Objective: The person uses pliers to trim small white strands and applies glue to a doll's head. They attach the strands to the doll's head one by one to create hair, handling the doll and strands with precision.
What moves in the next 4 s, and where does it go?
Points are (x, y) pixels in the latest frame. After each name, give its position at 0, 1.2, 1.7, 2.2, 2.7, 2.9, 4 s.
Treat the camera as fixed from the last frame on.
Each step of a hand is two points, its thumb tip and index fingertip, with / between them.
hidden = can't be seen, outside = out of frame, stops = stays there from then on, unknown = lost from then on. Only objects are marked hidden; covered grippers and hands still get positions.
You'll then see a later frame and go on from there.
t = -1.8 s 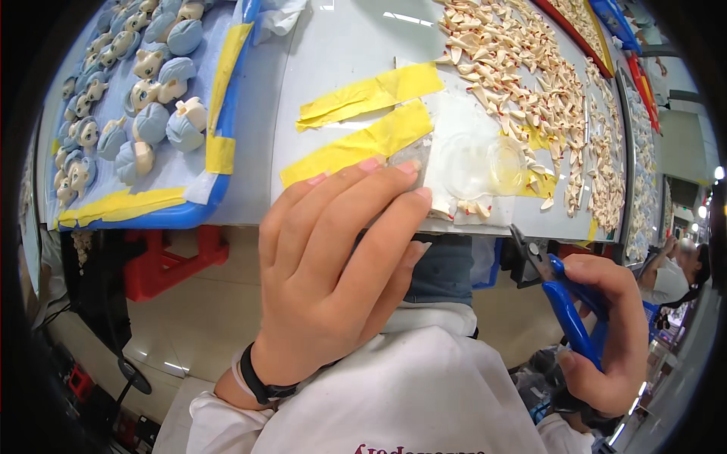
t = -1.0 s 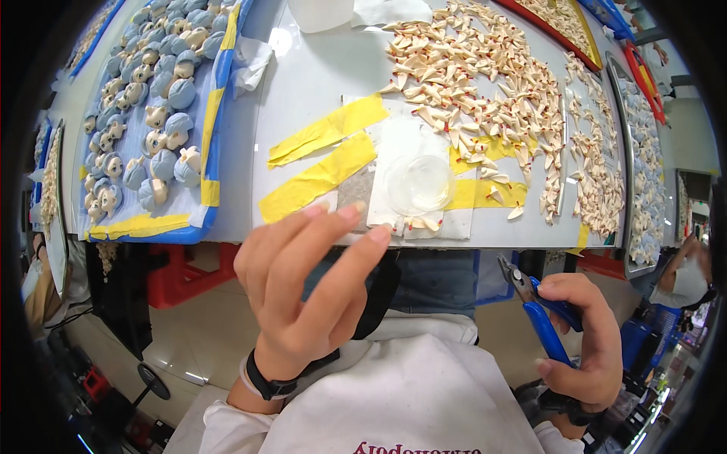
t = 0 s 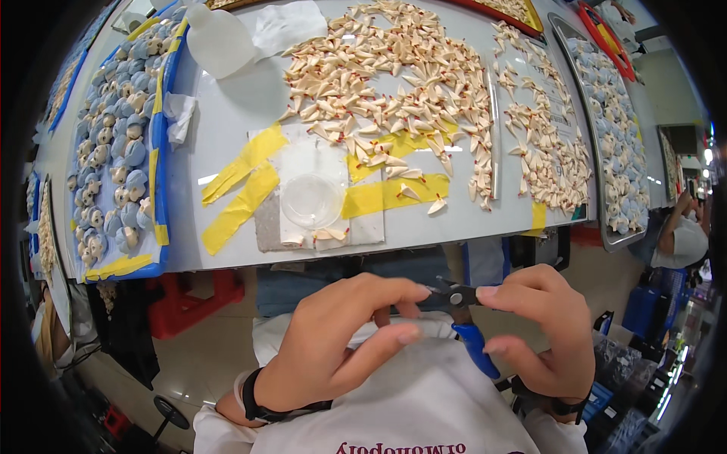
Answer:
blue-handled cutting pliers: (468, 318) (482, 335) (603, 266) (630, 50) (600, 37) (599, 31) hidden
left hand: (413, 337)/(412, 294) (403, 315)/(397, 318) (412, 322)/(404, 326) (334, 295)/(332, 298) (310, 274)/(309, 280) (308, 283)/(305, 290) (133, 222)/(136, 187)
right hand: (486, 350)/(485, 294) (498, 339)/(482, 323) (617, 244)/(616, 212) (641, 59)/(640, 52) (610, 48)/(608, 37) (614, 44)/(610, 34) (594, 164)/(576, 124)

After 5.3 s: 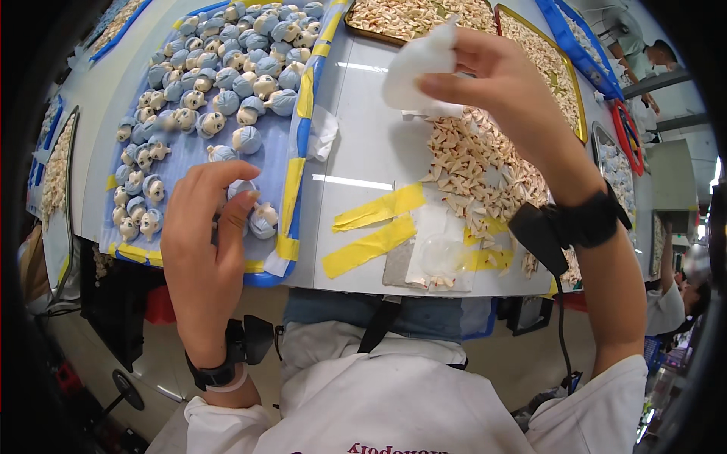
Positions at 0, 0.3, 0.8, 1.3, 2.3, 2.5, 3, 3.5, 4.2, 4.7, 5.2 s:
translucent glue bottle: (420, 74) (550, 188) (533, 261) (538, 247) (545, 257) (553, 239) (386, 78) (375, 90) stops
blue-haired doll head: (241, 194) (253, 228) (290, 305) (253, 238) (263, 218) (269, 222) (277, 233) (266, 237) (357, 319) (412, 327) (405, 318)
small cream pointed piece with red tip: hidden hidden hidden hidden hidden hidden hidden hidden (569, 204) (587, 228) (546, 285)
left hand: (245, 192)/(246, 176) (231, 195)/(231, 181) (318, 359)/(258, 295) (269, 264)/(239, 189) (271, 236)/(247, 181) (280, 244)/(252, 187) (303, 262)/(270, 207) (288, 266)/(258, 214) (379, 350)/(350, 308) (416, 362)/(418, 310) (415, 355)/(408, 298)
right hand: (428, 88)/(419, 59) (576, 191)/(536, 147) (527, 288)/(532, 237) (540, 267)/(534, 219) (554, 271)/(552, 228) (553, 259)/(550, 206) (402, 95)/(385, 60) (573, 204)/(566, 180) (577, 216)/(577, 204) (588, 236)/(592, 225) (536, 295)/(549, 278)

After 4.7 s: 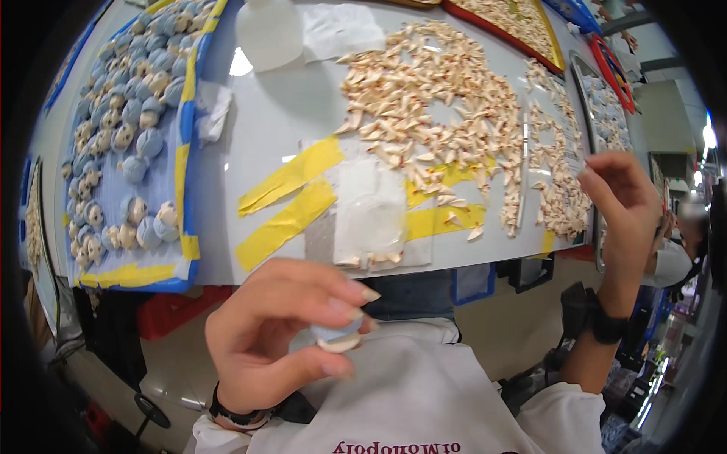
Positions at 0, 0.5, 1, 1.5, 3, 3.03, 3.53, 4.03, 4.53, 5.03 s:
blue-haired doll head: (337, 329) (328, 317) (332, 313) (333, 318) (295, 297) (294, 299) (303, 319) (298, 322) (297, 318) (316, 316)
small cream pointed piece with red tip: (583, 168) (533, 252) (436, 236) (415, 231) (268, 303) (265, 303) (277, 316) (274, 316) (272, 317) (291, 313)
small cream pointed piece with red tip: hidden hidden hidden hidden (466, 165) (474, 162) (536, 217) (532, 243) (456, 223) (417, 226)
left hand: (354, 371)/(336, 308) (348, 363)/(327, 291) (348, 351)/(332, 304) (348, 363)/(330, 290) (341, 352)/(282, 272) (340, 358)/(283, 275) (337, 371)/(301, 289) (319, 387)/(292, 287) (321, 385)/(292, 286) (344, 370)/(310, 263)
right hand: (586, 178)/(589, 165) (521, 266)/(538, 241) (456, 235)/(459, 214) (446, 219)/(435, 203) (501, 156)/(488, 142) (503, 153)/(491, 140) (530, 228)/(540, 196) (531, 264)/(538, 225) (453, 235)/(478, 215) (436, 237)/(442, 226)

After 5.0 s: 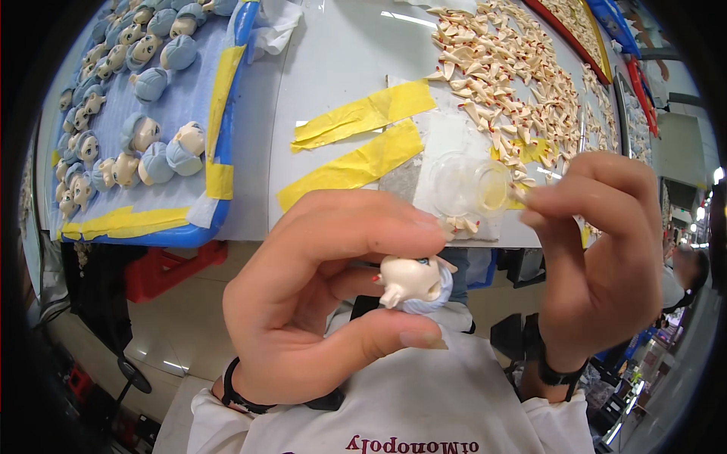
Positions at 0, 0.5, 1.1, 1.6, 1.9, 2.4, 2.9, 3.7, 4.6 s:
blue-haired doll head: (416, 284) (434, 307) (607, 253) hidden hidden hidden hidden hidden hidden
blue-haired doll head: hidden hidden hidden hidden (158, 106) (92, 142) (396, 299) (404, 272) (451, 301)
small cream pointed piece with red tip: (519, 193) (454, 304) hidden hidden hidden hidden hidden hidden hidden
small cream pointed piece with red tip: hidden hidden hidden hidden (593, 160) (624, 182) (614, 227) (551, 189) (501, 344)
left hand: (455, 355)/(403, 215) (459, 375)/(421, 260) (440, 351)/(418, 286) (119, 171)/(114, 125) (152, 117)/(161, 94) (59, 146)/(75, 110) (405, 346)/(391, 258) (429, 339)/(396, 234) (463, 365)/(452, 267)
right hand: (532, 209)/(553, 197) (490, 294)/(489, 301) (589, 254)/(603, 214) (634, 206)/(641, 181) (600, 171)/(602, 162) (629, 189)/(634, 184) (614, 242)/(622, 225) (560, 182)/(577, 157) (510, 288)/(548, 296)

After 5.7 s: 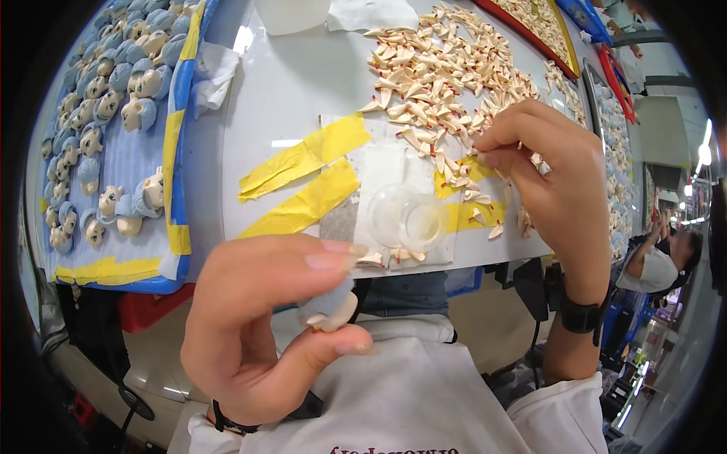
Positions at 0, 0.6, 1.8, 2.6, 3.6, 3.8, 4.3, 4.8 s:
blue-haired doll head: (328, 305) (334, 326) (342, 340) (373, 327) (630, 209) hidden hidden hidden
blue-haired doll head: hidden hidden hidden hidden hidden hidden (106, 179) (171, 325)
small cream pointed piece with red tip: (317, 321) (307, 331) hidden (342, 328) hidden hidden hidden hidden
small cream pointed piece with red tip: (474, 151) (536, 153) (500, 214) (461, 234) hidden hidden hidden hidden
small cream pointed piece with red tip: hidden hidden hidden hidden hidden hidden (570, 175) (620, 208)
left hand: (373, 352)/(312, 276) (381, 368)/(324, 305) (366, 385)/(331, 316) (398, 389)/(369, 285) (176, 272)/(122, 209) (120, 198)/(112, 140) (98, 194)/(96, 163) (188, 391)/(151, 253)
right hand: (502, 157)/(496, 144) (543, 156)/(540, 137) (503, 223)/(526, 203) (464, 245)/(477, 233) (619, 215)/(623, 197) (637, 219)/(643, 203) (580, 181)/(584, 171) (611, 211)/(615, 191)

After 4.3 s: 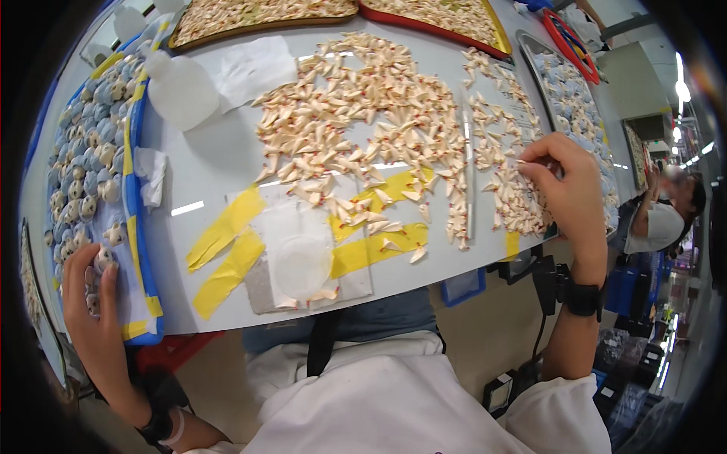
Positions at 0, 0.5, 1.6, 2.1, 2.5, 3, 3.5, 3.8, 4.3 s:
blue-haired doll head: (102, 261) (149, 363) (244, 374) (260, 359) (300, 375) (318, 369) (319, 383) (323, 386) (332, 381)
small cream pointed piece with red tip: (521, 163) (572, 190) (335, 263) (341, 289) (333, 399) (335, 380) (336, 388) (332, 391) (336, 381)
left hand: (98, 273)/(92, 249) (158, 401)/(134, 319) (283, 409)/(246, 348) (283, 409)/(258, 333) (327, 419)/(287, 350) (319, 378)/(294, 347) (318, 379)/(292, 356) (315, 377)/(300, 357) (320, 375)/(306, 358)
right hand: (534, 167)/(537, 154) (561, 196)/(562, 171) (362, 262)/(346, 247) (349, 305)/(352, 285) (340, 388)/(351, 377) (354, 377)/(344, 380) (341, 378)/(334, 382) (332, 377)/(336, 385) (360, 353)/(331, 370)

